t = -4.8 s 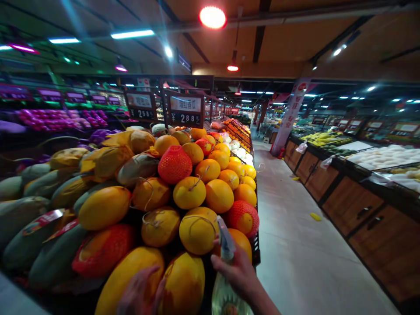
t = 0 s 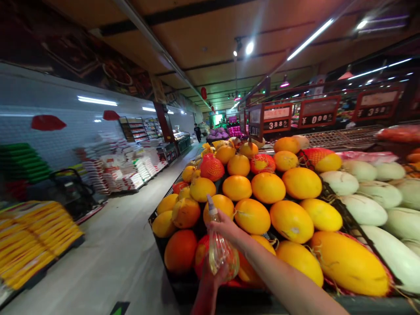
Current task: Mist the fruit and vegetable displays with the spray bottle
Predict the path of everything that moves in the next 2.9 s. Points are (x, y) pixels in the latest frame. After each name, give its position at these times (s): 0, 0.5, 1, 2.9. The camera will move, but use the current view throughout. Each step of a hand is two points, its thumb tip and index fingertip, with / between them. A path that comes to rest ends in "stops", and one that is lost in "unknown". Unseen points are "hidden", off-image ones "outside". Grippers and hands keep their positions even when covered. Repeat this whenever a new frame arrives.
clear plastic spray bottle: (217, 242) (333, 243) (320, 218) (308, 237)
right hand: (206, 225)/(208, 218) (320, 211)/(323, 211) (306, 193)/(308, 190) (298, 206)/(305, 203)

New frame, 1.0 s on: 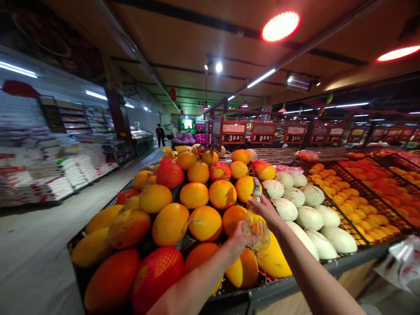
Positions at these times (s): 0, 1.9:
clear plastic spray bottle: (256, 220) (247, 238)
left hand: (260, 239)/(251, 224) (253, 260)/(242, 234)
right hand: (248, 199)/(250, 197) (241, 211)/(248, 208)

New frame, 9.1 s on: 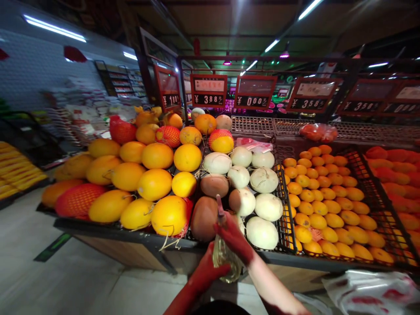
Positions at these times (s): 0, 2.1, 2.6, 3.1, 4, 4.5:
clear plastic spray bottle: (225, 248) (203, 197) (255, 207) (280, 296) outside outside
left hand: (229, 268)/(223, 244) (206, 203)/(204, 197) (255, 220)/(249, 204) (269, 295)/(275, 291) outside outside
right hand: (213, 223)/(215, 219) (191, 179)/(195, 174) (252, 184)/(255, 182) (274, 257)/(274, 247) (389, 294)/(375, 287) outside

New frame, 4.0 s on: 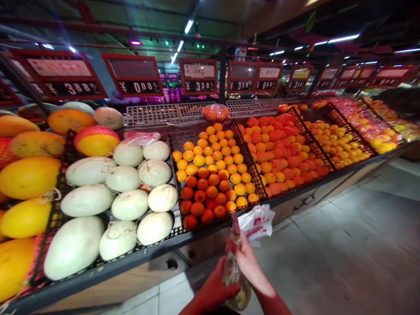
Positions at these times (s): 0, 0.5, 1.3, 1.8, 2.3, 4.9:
clear plastic spray bottle: (236, 271) (263, 251) (211, 233) (227, 220) (242, 209) (252, 192)
left hand: (240, 289)/(237, 260) (264, 271)/(269, 260) (213, 241)/(210, 222) unknown
right hand: (227, 238)/(229, 234) (262, 224)/(263, 223) (194, 219)/(196, 213) unknown

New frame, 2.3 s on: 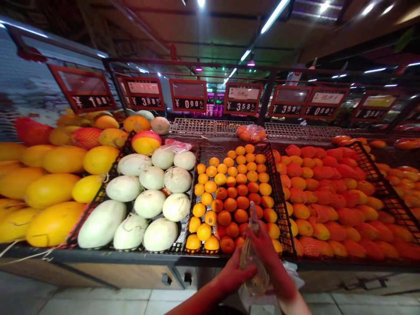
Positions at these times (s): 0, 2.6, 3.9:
clear plastic spray bottle: (253, 258) (272, 240) hidden
left hand: (255, 270)/(254, 249) (270, 261)/(266, 229) (265, 271)/(264, 251)
right hand: (240, 225)/(242, 225) (270, 221)/(272, 213) unknown

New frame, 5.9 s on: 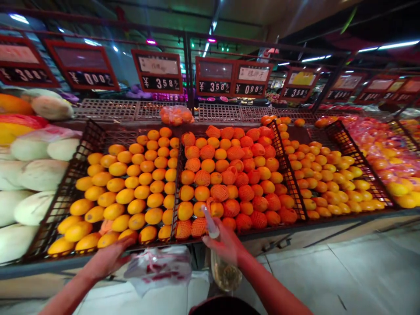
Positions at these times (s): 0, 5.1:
clear plastic spray bottle: (222, 258) (336, 261)
left hand: (134, 252)/(137, 243) (348, 285)/(336, 259)
right hand: (204, 238)/(207, 230) (323, 242)/(315, 226)

